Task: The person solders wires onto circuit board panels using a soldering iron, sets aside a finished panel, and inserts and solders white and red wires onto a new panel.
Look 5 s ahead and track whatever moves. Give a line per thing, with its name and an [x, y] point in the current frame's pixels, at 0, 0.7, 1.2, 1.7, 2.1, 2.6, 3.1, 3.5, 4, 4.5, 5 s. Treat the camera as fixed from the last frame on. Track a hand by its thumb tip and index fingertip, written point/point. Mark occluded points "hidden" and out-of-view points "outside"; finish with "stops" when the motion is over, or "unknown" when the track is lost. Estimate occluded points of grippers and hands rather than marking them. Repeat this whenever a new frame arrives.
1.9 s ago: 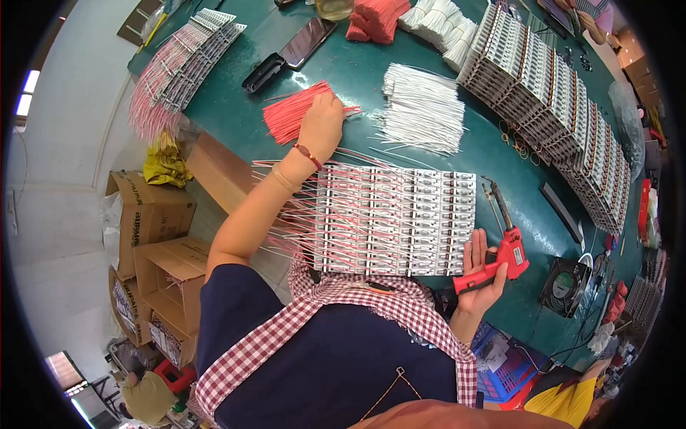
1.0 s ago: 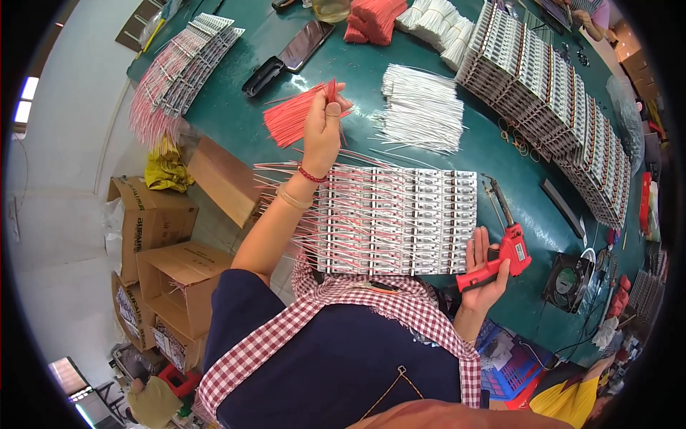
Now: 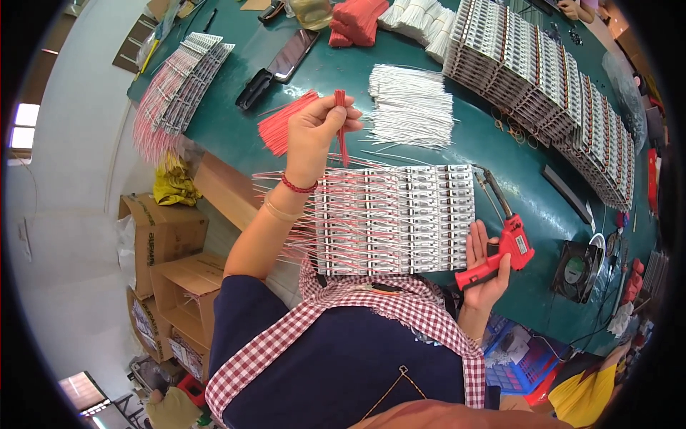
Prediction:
red soldering gun: [512, 240] [512, 237] [511, 235] [488, 231] [501, 236] [496, 248] [482, 244] [483, 245] [475, 248] stops
white circuit board panel with wires: [394, 220] [396, 220] [397, 219] [376, 216] [381, 216] stops
small bunch of red wires: [342, 127] [361, 139] [374, 138] [404, 161] [400, 161] [405, 170] [407, 175] [391, 172] [386, 173] [386, 168] [385, 175]
left hand: [340, 104]/[350, 98] [372, 115]/[376, 114] [379, 127]/[387, 138] [411, 160]/[411, 163] [402, 161]/[402, 169] [397, 170]/[410, 162] [394, 177]/[417, 165] [395, 178]/[411, 168] [397, 182]/[414, 171] [401, 180]/[417, 169] [398, 184]/[415, 175]
right hand: [510, 254]/[493, 240] [510, 250]/[492, 237] [508, 249]/[491, 235] [485, 244]/[466, 231] [498, 252]/[478, 239] [494, 267]/[474, 254] [472, 260]/[463, 249] [472, 261]/[465, 250] [459, 265]/[458, 254] stops

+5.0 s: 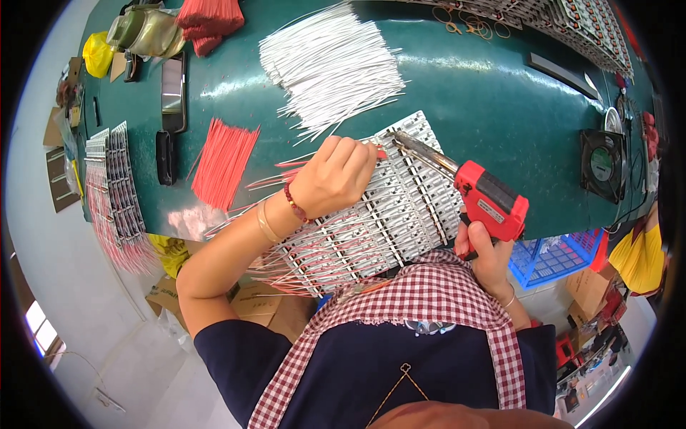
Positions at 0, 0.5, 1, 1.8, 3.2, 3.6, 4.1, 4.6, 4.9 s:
red soldering gun: [482, 193] [482, 193] [478, 195] [473, 202] [478, 212] [480, 213] [477, 213] [476, 213] [482, 214]
left hand: [357, 162]/[369, 143] [354, 163]/[366, 143] [353, 163]/[366, 141] [359, 160]/[369, 141] [364, 168]/[375, 150] [371, 166]/[372, 154] stops
right hand: [472, 224]/[464, 207] [469, 223]/[464, 231] [460, 226]/[459, 220] [462, 230]/[458, 227] [466, 237]/[462, 231] [467, 238]/[463, 237] [464, 237]/[460, 239] [463, 238]/[460, 239] [469, 238]/[464, 241]

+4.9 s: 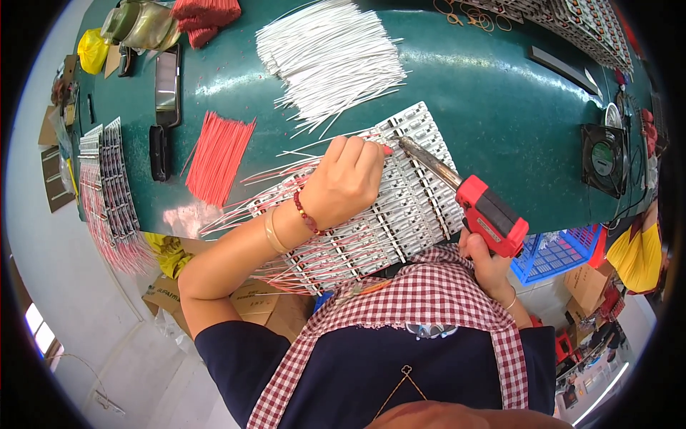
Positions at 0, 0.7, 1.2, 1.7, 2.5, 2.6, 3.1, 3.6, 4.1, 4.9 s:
red soldering gun: [483, 208] [489, 216] [482, 217] [483, 219] [493, 226] [494, 226] [485, 229] [486, 231] [482, 231] [496, 240]
small bunch of red wires: [343, 165] [346, 173] [347, 172] [345, 173] [342, 172] [343, 167] [353, 182] [353, 181] [354, 181] [351, 185]
left hand: [371, 159]/[373, 146] [369, 171]/[382, 153] [367, 172]/[379, 152] [372, 171]/[379, 153] [371, 173]/[378, 155] [372, 174]/[380, 156] [374, 183]/[384, 164] [383, 175]/[379, 167] [384, 174]/[378, 171] [377, 184]/[386, 166]
right hand: [470, 233]/[465, 236] [475, 240]/[466, 240] [469, 241]/[462, 242] [459, 250]/[460, 241] [469, 254]/[464, 249] [470, 255]/[465, 251] [462, 261]/[460, 246] [469, 256]/[462, 257] [465, 256]/[461, 256] [475, 267]/[468, 264]

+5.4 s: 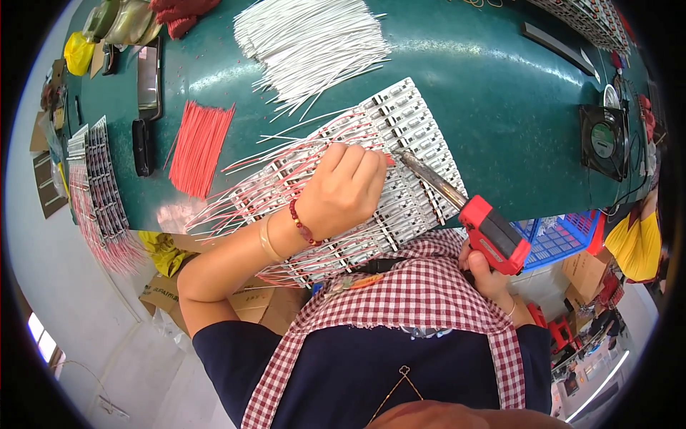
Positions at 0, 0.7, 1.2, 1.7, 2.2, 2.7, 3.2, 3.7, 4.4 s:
red soldering gun: [487, 226] [483, 225] [522, 198] [533, 191] [515, 198] [487, 215] [488, 217] [493, 221] [489, 224]
small bunch of red wires: [345, 175] [346, 175] [345, 175] [334, 165] [344, 174] [344, 174] [344, 174] [342, 174] [353, 182]
right hand: [463, 257]/[459, 249] [463, 257]/[459, 249] [519, 231]/[487, 203] [536, 217]/[503, 193] [513, 232]/[486, 204] [466, 249]/[461, 240] [465, 250]/[460, 244] [470, 251]/[464, 248] [466, 256]/[462, 244]

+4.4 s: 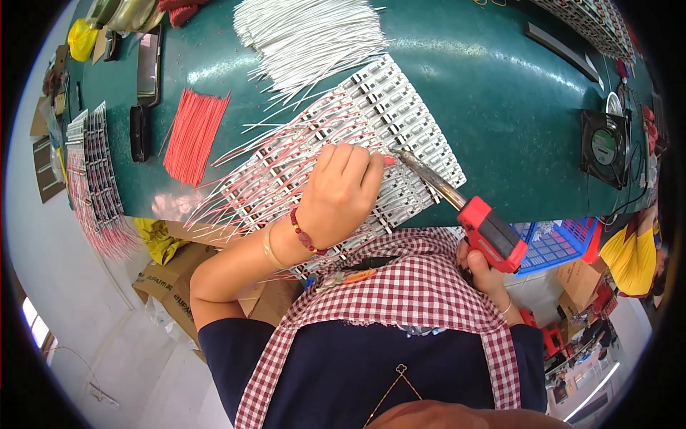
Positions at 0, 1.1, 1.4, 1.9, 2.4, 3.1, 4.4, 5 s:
red soldering gun: [485, 225] [486, 232] [476, 230] [483, 234] [488, 236] [478, 237] [487, 245] [489, 243]
small bunch of red wires: [347, 175] [347, 174] [347, 173] [346, 174] [351, 184] [353, 184] [359, 190] [355, 189]
left hand: [369, 172]/[380, 156] [367, 172]/[377, 159] [368, 170]/[377, 158] [371, 167]/[376, 159] [375, 180]/[384, 164] [379, 180]/[387, 165] [387, 185]/[392, 175] [377, 187]/[385, 169]
right hand: [460, 256]/[456, 244] [457, 263]/[456, 253] [452, 259]/[453, 246] [456, 262]/[455, 251] [461, 266]/[458, 254] [456, 263]/[458, 251] [463, 270]/[461, 261] [465, 266]/[464, 257]

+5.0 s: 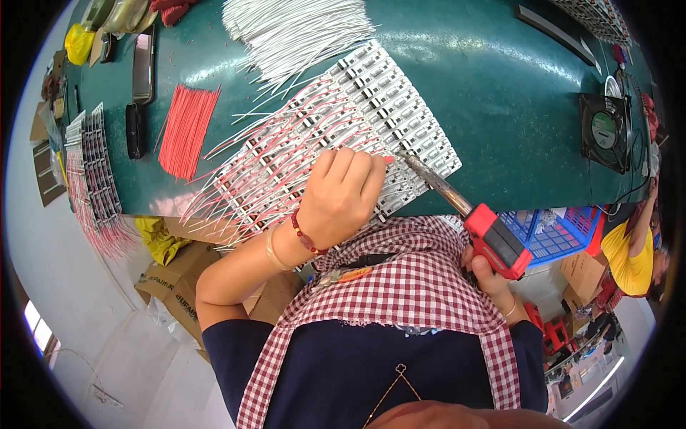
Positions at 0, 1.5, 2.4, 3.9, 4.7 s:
red soldering gun: [489, 233] [481, 235] [490, 242] [484, 242] [505, 242]
left hand: [370, 175]/[378, 157] [374, 176]/[379, 164] [380, 183]/[389, 172] stops
right hand: [465, 257]/[464, 248] [458, 260]/[460, 250] [464, 266]/[465, 256] [460, 265]/[463, 253] [475, 270]/[472, 253]

